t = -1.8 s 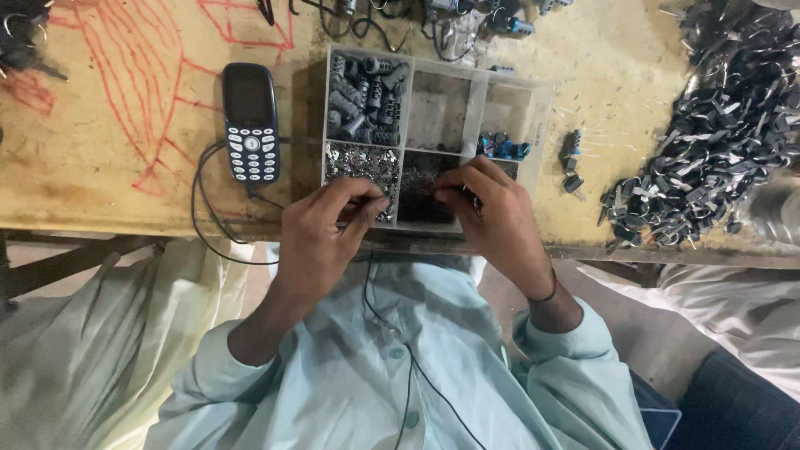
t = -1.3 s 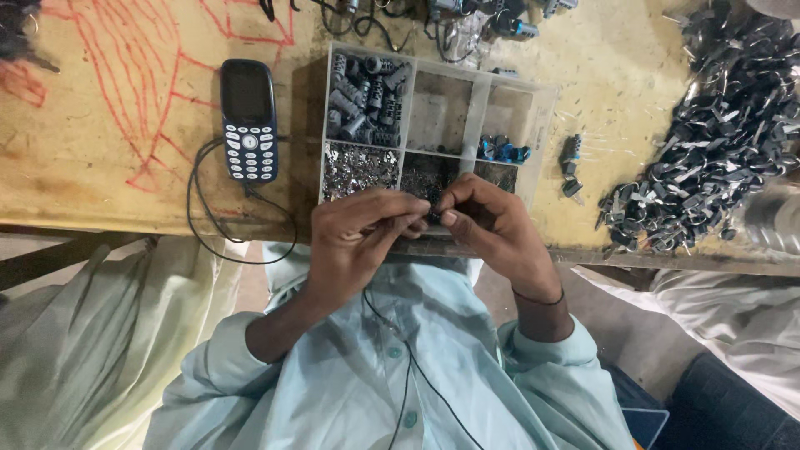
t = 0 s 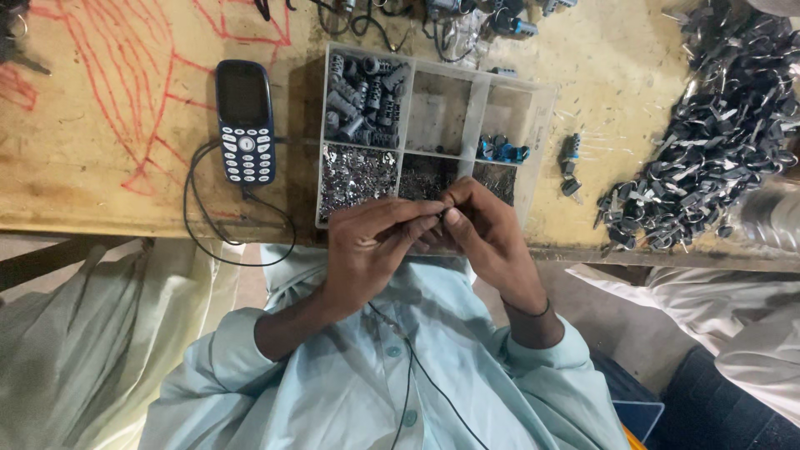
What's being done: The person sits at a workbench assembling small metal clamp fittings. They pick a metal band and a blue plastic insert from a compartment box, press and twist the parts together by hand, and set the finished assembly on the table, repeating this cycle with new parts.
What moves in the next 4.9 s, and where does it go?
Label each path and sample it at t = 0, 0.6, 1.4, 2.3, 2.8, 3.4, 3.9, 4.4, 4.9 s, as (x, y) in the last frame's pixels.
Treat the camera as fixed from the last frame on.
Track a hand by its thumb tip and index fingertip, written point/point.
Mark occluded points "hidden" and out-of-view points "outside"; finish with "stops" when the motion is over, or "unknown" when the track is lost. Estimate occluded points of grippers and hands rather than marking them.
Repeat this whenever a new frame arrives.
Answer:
gray slotted cylinder: hidden hidden hidden hidden hidden hidden hidden (413, 203) (435, 219)
tiny metal plate: (441, 212) (440, 225) (430, 231) (442, 231) (440, 236) (427, 227) (416, 220) (401, 207) (423, 222)
left hand: (430, 218)/(436, 204) (429, 225)/(430, 209) (425, 235)/(424, 224) (433, 231)/(437, 223) (429, 241)/(431, 232) (414, 256)/(417, 250) (404, 222)/(410, 218) (394, 208)/(395, 206) (416, 228)/(411, 225)
right hand: (450, 212)/(445, 212) (451, 221)/(457, 210) (482, 215)/(482, 196) (459, 238)/(468, 226) (445, 242)/(458, 229) (385, 138)/(346, 117) (404, 147)/(399, 130) (426, 200)/(408, 182) (448, 218)/(437, 200)

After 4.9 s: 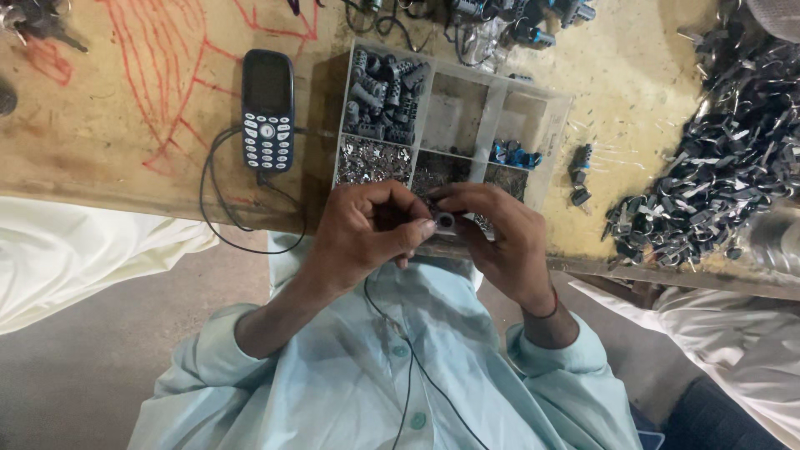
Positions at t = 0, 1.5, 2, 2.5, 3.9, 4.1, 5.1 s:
gray slotted cylinder: (445, 221) (440, 221) (441, 209) (442, 196) (451, 187) (458, 195) (446, 258)
small blue cap: hidden hidden hidden hidden (520, 146) (533, 139) (459, 259)
left hand: (427, 228)/(422, 225) (435, 229)/(436, 206) (439, 217)/(441, 204) (417, 222)/(449, 196) (430, 211)/(453, 194) (431, 220)/(457, 202) (446, 267)/(440, 254)
right hand: (458, 222)/(449, 202) (434, 296)/(460, 231) unknown

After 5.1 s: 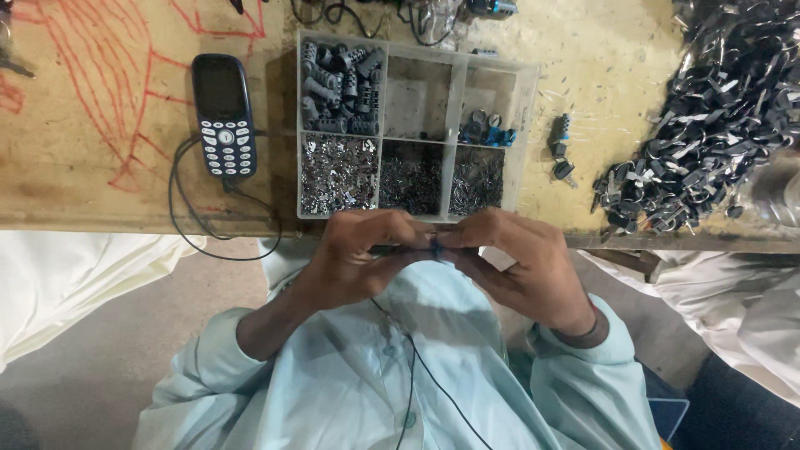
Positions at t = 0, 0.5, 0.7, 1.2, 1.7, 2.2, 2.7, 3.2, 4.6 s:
black keys on a ring with a gray and blue lock cylinder: (560, 146) (560, 146) (560, 146) (560, 146) (560, 146) (560, 146) (560, 146) (567, 153) (410, 191)
gray slotted cylinder: (425, 246) (425, 251) (419, 299) (416, 286) (420, 285) (431, 245) (426, 241) (421, 237) hidden
small blue cap: (436, 246) (437, 252) (486, 179) (432, 281) (464, 205) (445, 243) (440, 241) (435, 239) hidden
left hand: (426, 256)/(417, 243) (425, 269)/(416, 260) (416, 301)/(406, 287) (400, 291)/(390, 272) (402, 301)/(412, 297) (421, 259)/(418, 258) (412, 268)/(430, 239) (430, 248)/(436, 220) (421, 230)/(410, 201)
right hand: (452, 259)/(454, 240) (463, 240)/(459, 228) (489, 193)/(489, 182) (449, 278)/(445, 265) (461, 208)/(454, 190) (460, 249)/(457, 232) (425, 262)/(435, 232) (572, 172)/(591, 166) (437, 226)/(444, 205)

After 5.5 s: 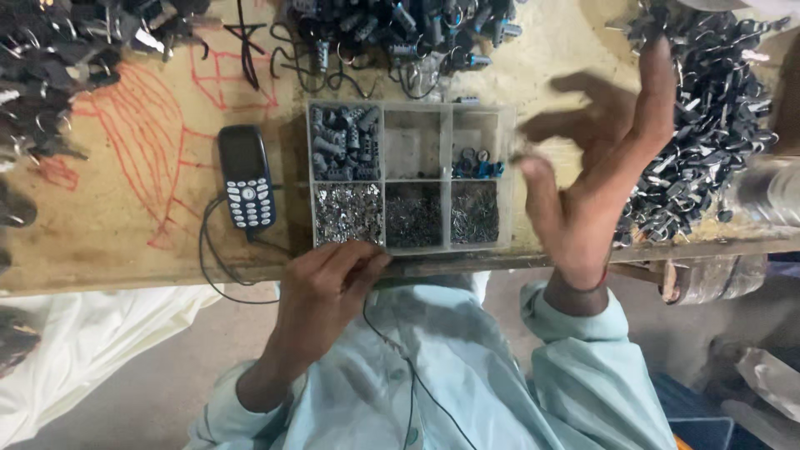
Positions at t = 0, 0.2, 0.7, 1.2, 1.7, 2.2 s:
tiny metal plate: hidden hidden hidden (360, 230) (403, 233) (429, 252)
left hand: (379, 264)/(369, 257) (359, 229)/(353, 222) (355, 234)/(341, 231) (360, 232)/(349, 225) (395, 238)/(396, 228) (415, 255)/(423, 243)
right hand: (495, 177)/(546, 107) (434, 240)/(429, 221) (415, 231)/(420, 221) (412, 228)/(413, 214) (421, 234)/(422, 227) (432, 255)/(429, 251)

